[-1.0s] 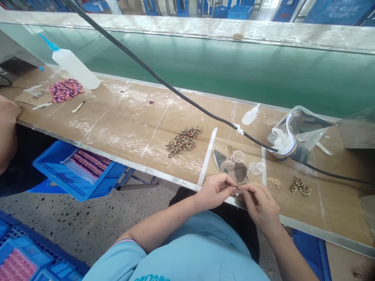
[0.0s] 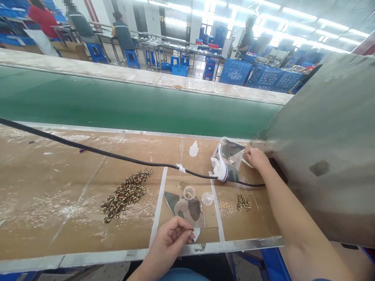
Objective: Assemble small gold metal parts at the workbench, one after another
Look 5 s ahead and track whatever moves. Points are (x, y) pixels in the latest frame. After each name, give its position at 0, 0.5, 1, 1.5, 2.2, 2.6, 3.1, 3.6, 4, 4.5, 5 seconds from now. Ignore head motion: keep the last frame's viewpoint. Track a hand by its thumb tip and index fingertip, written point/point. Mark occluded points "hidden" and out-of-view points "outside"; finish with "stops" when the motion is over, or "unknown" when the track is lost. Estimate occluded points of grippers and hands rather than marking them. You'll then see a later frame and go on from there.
thin wooden stick: (209, 227) (209, 227) (209, 227) (209, 227) (209, 227) (209, 227) (192, 197) (192, 198) (190, 204) (188, 204) (188, 206)
small gold metal part: (193, 229) (192, 230) (193, 234) (192, 235) (191, 235) (186, 223) (175, 208) stops
left hand: (192, 230)/(189, 232) (193, 231)/(188, 231) (197, 236)/(187, 230) (197, 240)/(186, 232) (195, 238)/(186, 230) (189, 228)/(182, 221) (175, 211)/(172, 206) stops
right hand: (242, 153)/(245, 149) (253, 162)/(252, 162) (241, 222)/(237, 221) (239, 222)/(234, 219) (235, 221)/(233, 217) (226, 223)/(225, 219) (194, 201)/(194, 199) (194, 200)/(195, 197) (196, 207)/(196, 204) (192, 206)/(193, 204) (191, 209)/(192, 208)

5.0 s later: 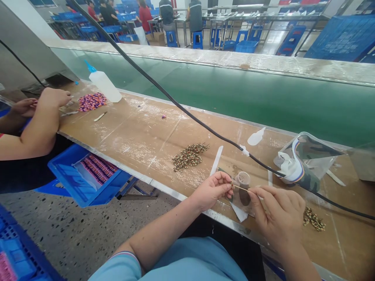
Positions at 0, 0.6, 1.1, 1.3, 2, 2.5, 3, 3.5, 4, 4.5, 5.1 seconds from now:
thin wooden stick: (243, 188) (246, 187) (250, 179) (249, 180) (252, 185) (245, 187) (244, 189) (254, 178) (291, 209) (262, 219) (262, 219)
small gold metal part: (232, 185) (233, 185) (233, 186) (234, 186) (233, 185) (233, 186) (233, 186) (233, 187) (234, 189) (242, 203) (242, 203)
left hand: (236, 186)/(229, 183) (236, 186)/(230, 183) (237, 187)/(230, 183) (237, 187)/(230, 183) (236, 186)/(229, 183) (236, 187)/(230, 183) (237, 187)/(230, 184) (237, 188)/(230, 184) (237, 190)/(231, 186) (246, 204)/(239, 200) (246, 204)/(239, 200)
right hand: (251, 192)/(252, 191) (257, 190)/(257, 190) (253, 179)/(253, 181) (253, 180)/(252, 182) (264, 186)/(263, 186) (254, 190)/(252, 189) (253, 191)/(252, 191) (260, 178)/(259, 180) (294, 210)/(291, 212) (286, 212)/(281, 213) (286, 216)/(282, 216)

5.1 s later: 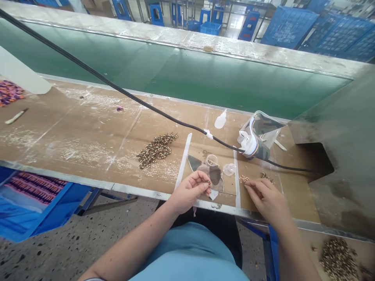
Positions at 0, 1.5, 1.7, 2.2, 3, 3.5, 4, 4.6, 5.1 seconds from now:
right hand: (247, 185)/(245, 186) (218, 184)/(215, 184) (218, 185)/(215, 184) (219, 186)/(217, 185) stops

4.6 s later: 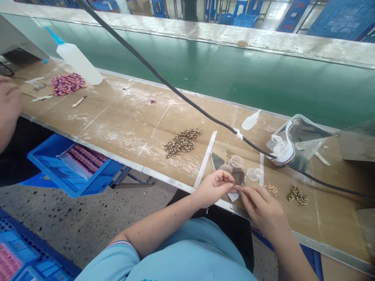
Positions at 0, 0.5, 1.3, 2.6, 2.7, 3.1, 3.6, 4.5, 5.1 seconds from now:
left hand: (239, 184)/(232, 182) (241, 182)/(232, 180) (241, 182)/(233, 181) (238, 189)/(231, 185) (238, 190)/(231, 186) (239, 190)/(231, 187) (238, 188)/(232, 185) (237, 189)/(230, 189) (238, 190)/(232, 190)

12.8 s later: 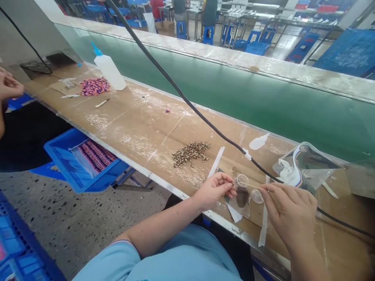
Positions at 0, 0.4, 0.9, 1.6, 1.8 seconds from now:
thin wooden stick: (251, 186) (245, 188) (244, 188) (246, 187) (248, 186)
right hand: (262, 187)/(262, 188) (256, 190)/(256, 191) (252, 188)/(255, 191) (259, 190)/(262, 193) (259, 188)/(263, 191)

